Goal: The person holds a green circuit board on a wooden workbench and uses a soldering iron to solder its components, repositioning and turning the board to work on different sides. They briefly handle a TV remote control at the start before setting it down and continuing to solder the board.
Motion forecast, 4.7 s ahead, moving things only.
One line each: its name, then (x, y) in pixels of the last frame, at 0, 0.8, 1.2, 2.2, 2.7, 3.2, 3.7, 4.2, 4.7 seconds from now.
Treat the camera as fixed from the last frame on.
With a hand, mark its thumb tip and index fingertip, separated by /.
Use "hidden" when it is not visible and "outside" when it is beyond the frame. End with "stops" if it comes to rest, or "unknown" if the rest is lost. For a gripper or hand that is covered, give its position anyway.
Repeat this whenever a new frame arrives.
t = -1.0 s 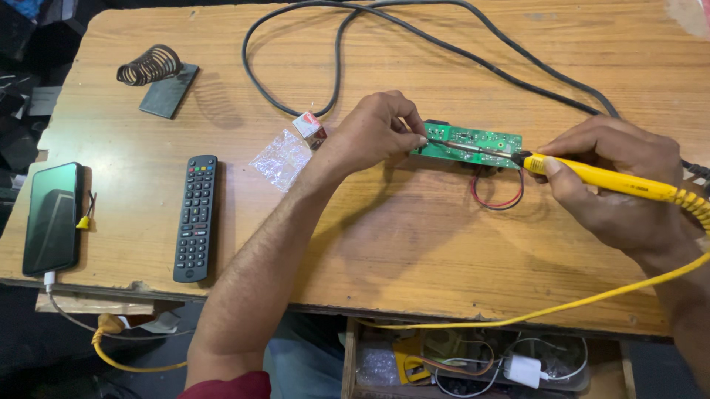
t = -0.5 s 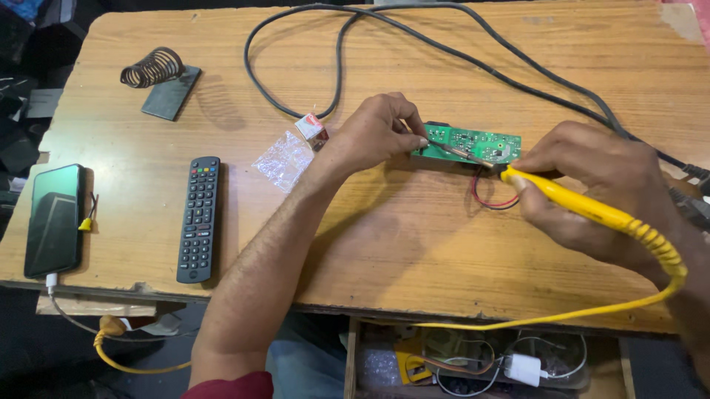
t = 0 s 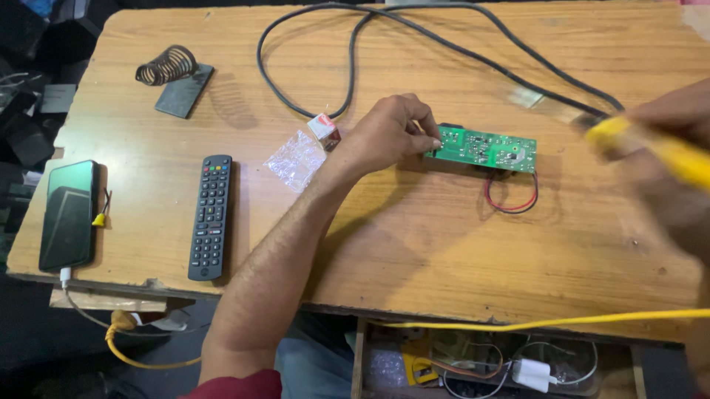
green circuit board with wires: (481, 150) (489, 145) (481, 133) (451, 144) (437, 137) stops
yellow soldering iron: (632, 137) (653, 89) (659, 76) (674, 71) (657, 80) (648, 122) (641, 169) (618, 202) (611, 205)
left hand: (438, 145)/(434, 140) (433, 170)/(452, 141) (469, 183)/(448, 159) (459, 161)/(463, 137) (462, 174)/(467, 162) (460, 176)/(466, 168) (463, 174)/(464, 168) stops
right hand: (597, 142)/(599, 145) (670, 77)/(660, 82) (679, 63)/(658, 71) (681, 66)/(676, 61) (680, 86)/(667, 78) (665, 109)/(633, 109) (611, 195)/(589, 196) (627, 196)/(624, 191) (615, 203)/(611, 193)

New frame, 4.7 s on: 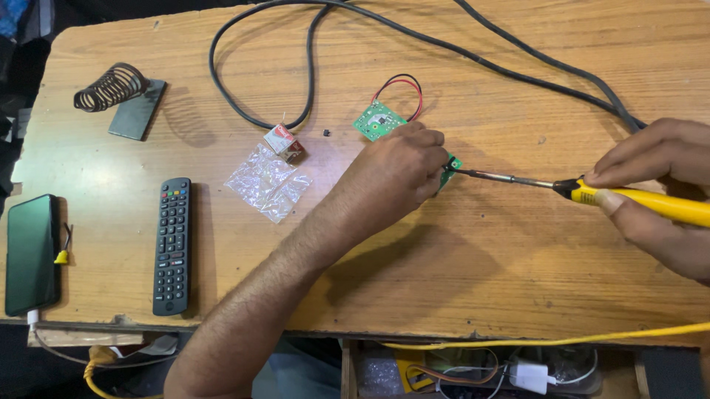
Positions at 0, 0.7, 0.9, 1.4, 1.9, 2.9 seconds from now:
yellow soldering iron: (599, 195) (599, 195) (599, 195) (601, 198) (597, 200) (579, 242)
left hand: (440, 175)/(434, 172) (439, 175)/(432, 174) (438, 170)/(446, 155) (439, 177)/(430, 165) (437, 173)/(431, 164) (434, 156)/(421, 142)
right hand: (604, 193)/(599, 182) (600, 192)/(595, 181) (605, 192)/(600, 183) (612, 194)/(605, 187) (605, 195)/(602, 188) (569, 225)/(572, 222)

